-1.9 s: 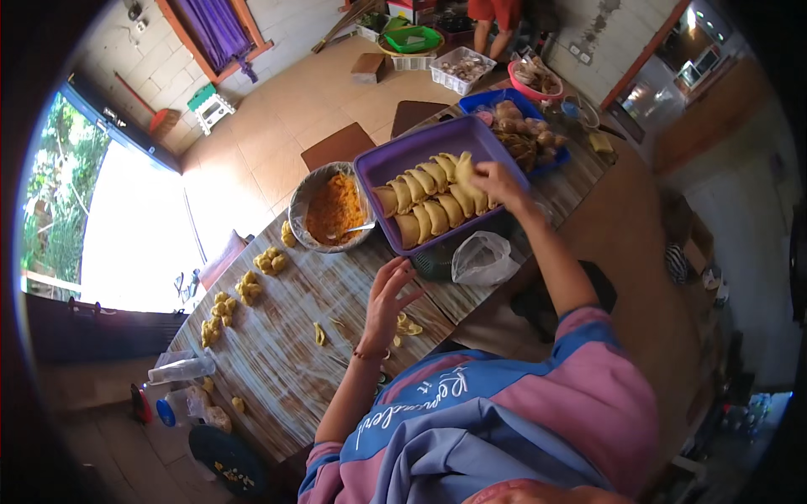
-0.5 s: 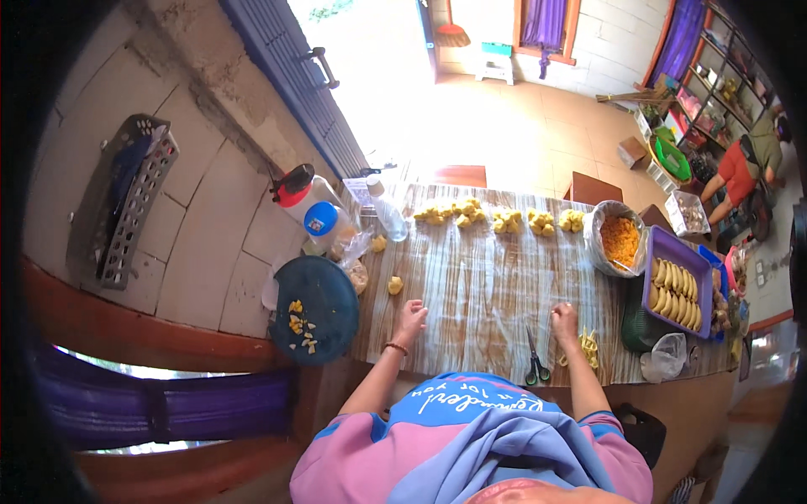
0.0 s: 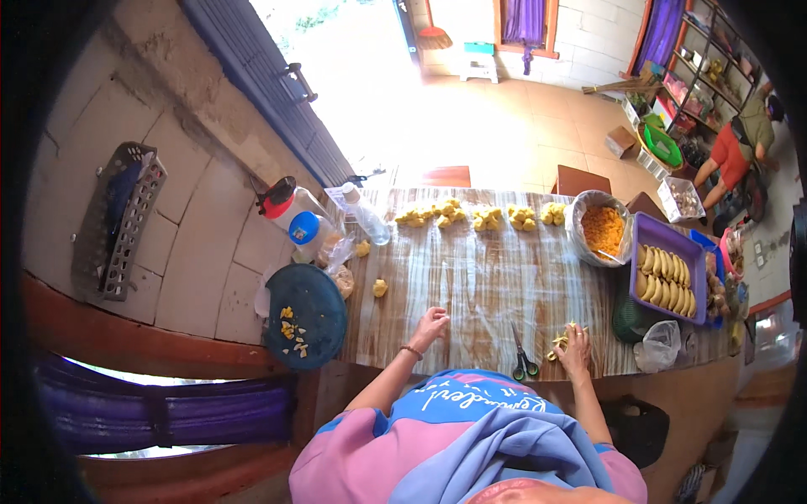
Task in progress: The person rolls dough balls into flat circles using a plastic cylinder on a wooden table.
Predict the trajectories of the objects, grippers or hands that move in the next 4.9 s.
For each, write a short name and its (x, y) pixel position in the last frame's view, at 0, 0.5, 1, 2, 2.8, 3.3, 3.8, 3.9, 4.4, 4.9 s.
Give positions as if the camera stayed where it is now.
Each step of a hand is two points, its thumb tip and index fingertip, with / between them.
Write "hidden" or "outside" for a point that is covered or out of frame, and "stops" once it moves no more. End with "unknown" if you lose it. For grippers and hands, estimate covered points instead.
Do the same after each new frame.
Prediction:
green-handled scissors: (522, 357) (522, 357) (522, 357) (522, 357) (522, 357) (522, 357) (519, 347) (525, 347) (599, 316) (599, 329)
bunch of dough trimmings: (559, 345) (566, 328) (568, 332) (573, 318) (446, 275) (362, 246) stops
yellow dough piece: (380, 289) (380, 289) (380, 289) (380, 289) (380, 289) (382, 280) (384, 281) (389, 283) (390, 297) (402, 313)
left hand: (448, 315)/(445, 309) (454, 326)/(452, 321) (460, 334)/(458, 330) (439, 340)/(440, 337) (388, 312)/(386, 306) (394, 287)/(388, 276) (391, 283)/(384, 276) (395, 290)/(390, 278) (396, 299)/(390, 293) (409, 313)/(409, 308)
right hand: (557, 346)/(569, 324) (569, 324)/(568, 319) (562, 345)/(571, 323) (571, 319)/(572, 310) (368, 254)/(363, 250) (512, 315)/(515, 304) (515, 360)/(527, 347) (525, 359)/(532, 348) (598, 319)/(605, 310) (572, 314)/(578, 306)

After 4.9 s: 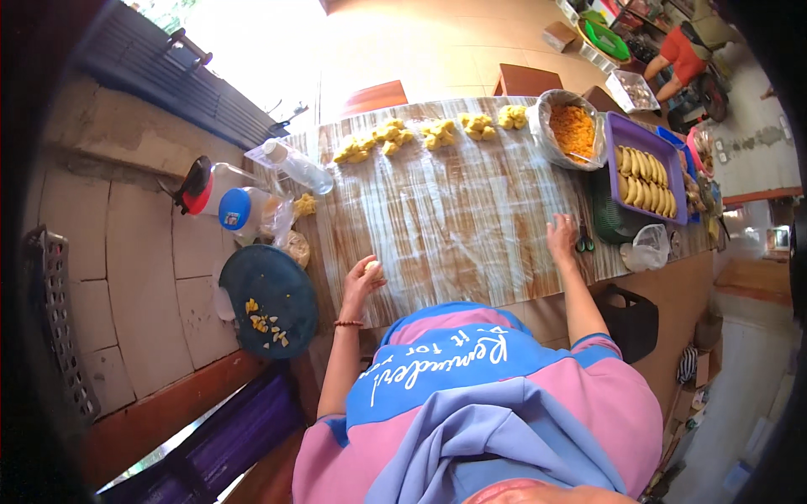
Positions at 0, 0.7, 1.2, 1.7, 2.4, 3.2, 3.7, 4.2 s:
clear plastic bottle: (300, 169) (300, 169) (300, 169) (300, 169) (300, 169) (300, 169) (299, 171) (368, 173)
yellow dough piece: (372, 267) (367, 260) (365, 293) (362, 299) hidden hidden hidden (352, 299)
left hand: (378, 263)/(376, 255) (361, 252)/(374, 246) (370, 287)/(373, 285) (360, 274)/(359, 267) (395, 273)/(384, 251) (412, 275)/(397, 246) (395, 280)/(384, 257) (329, 286)/(326, 273)
right hand: (550, 221)/(555, 212) (399, 259)/(395, 239) (377, 297)/(370, 284) (378, 297)/(375, 288) (440, 305)/(438, 293) (424, 280)/(422, 270) (272, 152)/(266, 147) (385, 186)/(378, 152)

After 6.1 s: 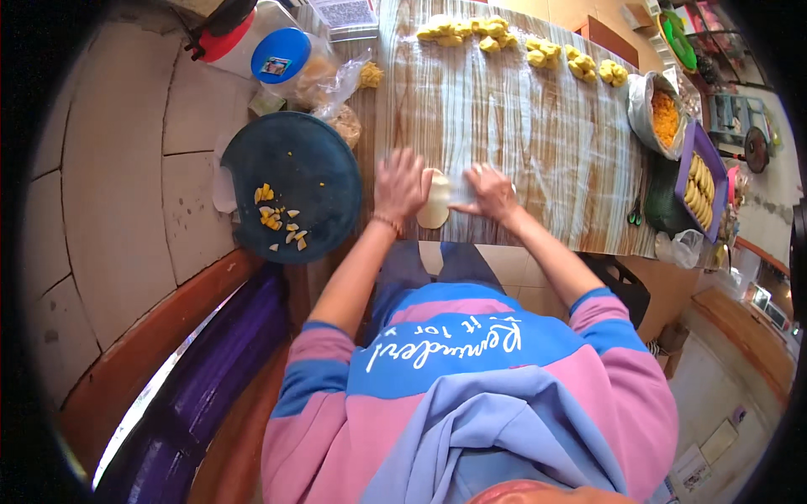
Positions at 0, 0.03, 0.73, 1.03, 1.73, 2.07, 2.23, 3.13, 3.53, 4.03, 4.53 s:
clear plastic bottle: (454, 189) (451, 183) (433, 227) (447, 207) (405, 203) (435, 197) (450, 201) (430, 237) (455, 205) (454, 208) (490, 220)
left hand: (430, 176)/(420, 167) (432, 161)/(422, 155) (428, 199)/(418, 196) (475, 172)/(450, 169) (419, 185)/(422, 166) (479, 177)/(488, 158) (480, 173)/(473, 162) (413, 233)/(406, 212) (453, 180)/(452, 155) (445, 182)/(432, 171) (455, 57)/(449, 20)
right hand: (454, 202)/(466, 172) (453, 193)/(468, 164) (446, 252)/(463, 228) (425, 232)/(455, 221) (414, 238)/(433, 208) (433, 224)/(464, 207) (438, 232)/(470, 214) (446, 250)/(452, 219) (462, 222)/(482, 195) (464, 226)/(481, 200) (488, 252)/(516, 238)

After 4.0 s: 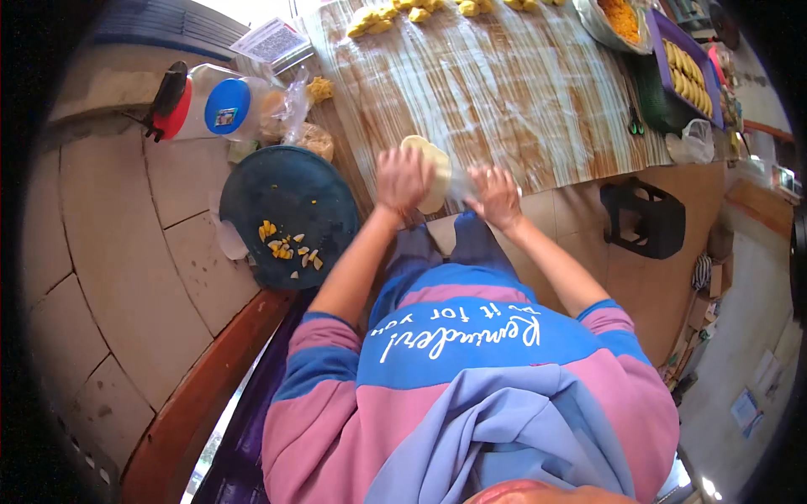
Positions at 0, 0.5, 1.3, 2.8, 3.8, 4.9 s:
clear plastic bottle: (454, 181) (492, 180) (540, 182) (514, 157) (508, 168) (502, 184)
cluster of yellow dough lumps: (371, 21) (383, 22) (409, 52) (412, 65) stops
left hand: (432, 160)/(416, 154) (393, 41)/(370, 11) (410, 63)/(400, 52) (481, 108)/(478, 118) (472, 153)/(461, 151) (515, 139)/(499, 136)
right hand: (469, 195)/(474, 164) (500, 213)/(523, 189) (541, 220)/(562, 206) (538, 176)/(545, 144) (511, 186)/(520, 154) (492, 209)/(521, 189)

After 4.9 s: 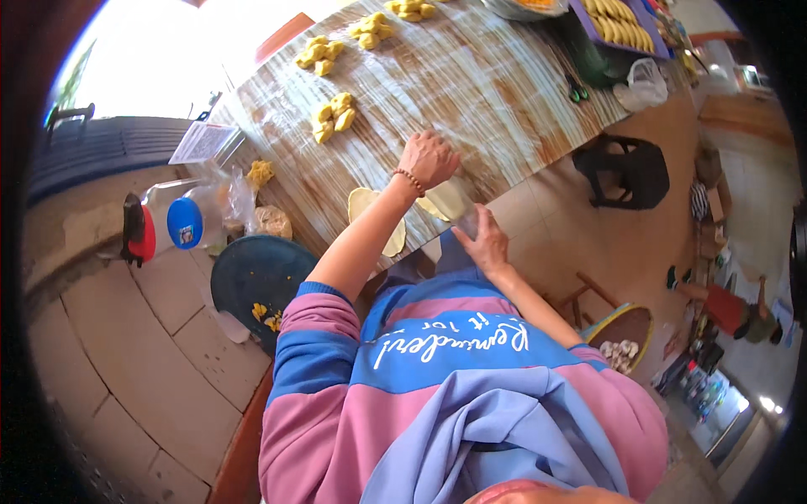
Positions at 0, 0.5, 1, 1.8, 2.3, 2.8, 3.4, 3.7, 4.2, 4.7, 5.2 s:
clear plastic bottle: (456, 202) (427, 222) (464, 198) (454, 236) (459, 151) (502, 182) (562, 173) (562, 178) (501, 134) (507, 177) (492, 146)
yellow dough piece: hidden hidden hidden hidden hidden (326, 134) (487, 153) (487, 154) (487, 155) (487, 161) (480, 152)
left hand: (456, 153)/(440, 155) (422, 184)/(421, 167) (448, 161)/(437, 158) (426, 238)/(419, 215) (434, 111)/(415, 90) (338, 131)/(323, 123) (487, 155)/(486, 135) (506, 142)/(497, 113) (450, 102)/(447, 113) (483, 187)/(468, 171) (456, 128)/(446, 138)
right hand: (455, 228)/(477, 200) (448, 239)/(461, 202) (461, 226)/(483, 202) (471, 243)/(480, 214) (468, 177)/(480, 142) (501, 208)/(508, 213) (564, 194)/(561, 201) (567, 197)/(566, 202) (527, 147)/(534, 119) (522, 183)/(516, 151) (504, 158)/(505, 126)

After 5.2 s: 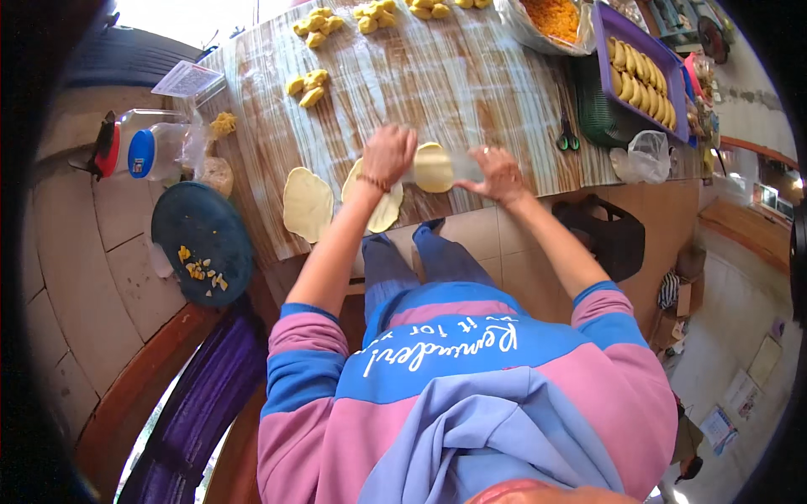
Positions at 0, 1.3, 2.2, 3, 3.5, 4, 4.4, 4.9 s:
clear plastic bottle: (449, 165) (455, 191) (461, 179) (445, 200) (460, 185) (469, 141) (487, 199) (539, 219)
yellow dough piece: (432, 168) (433, 184) (431, 179) (437, 170) (440, 182) (437, 171) stops
yellow dough piece: hidden hidden hidden hidden hidden hidden (321, 96) (411, 126)
left hand: (415, 137)/(404, 144) (471, 143)/(457, 137) (480, 138)/(470, 132) (421, 174)/(415, 166) (447, 146)/(450, 127) (424, 68)/(415, 45) (328, 102)/(313, 94) (411, 120)/(407, 124)
right hand: (457, 182)/(471, 149) (427, 215)/(464, 199) (447, 194)/(477, 187) (450, 217)/(468, 188) (462, 203)/(486, 177) (480, 178)/(502, 168) (478, 218)/(483, 227) (530, 237)/(529, 243)

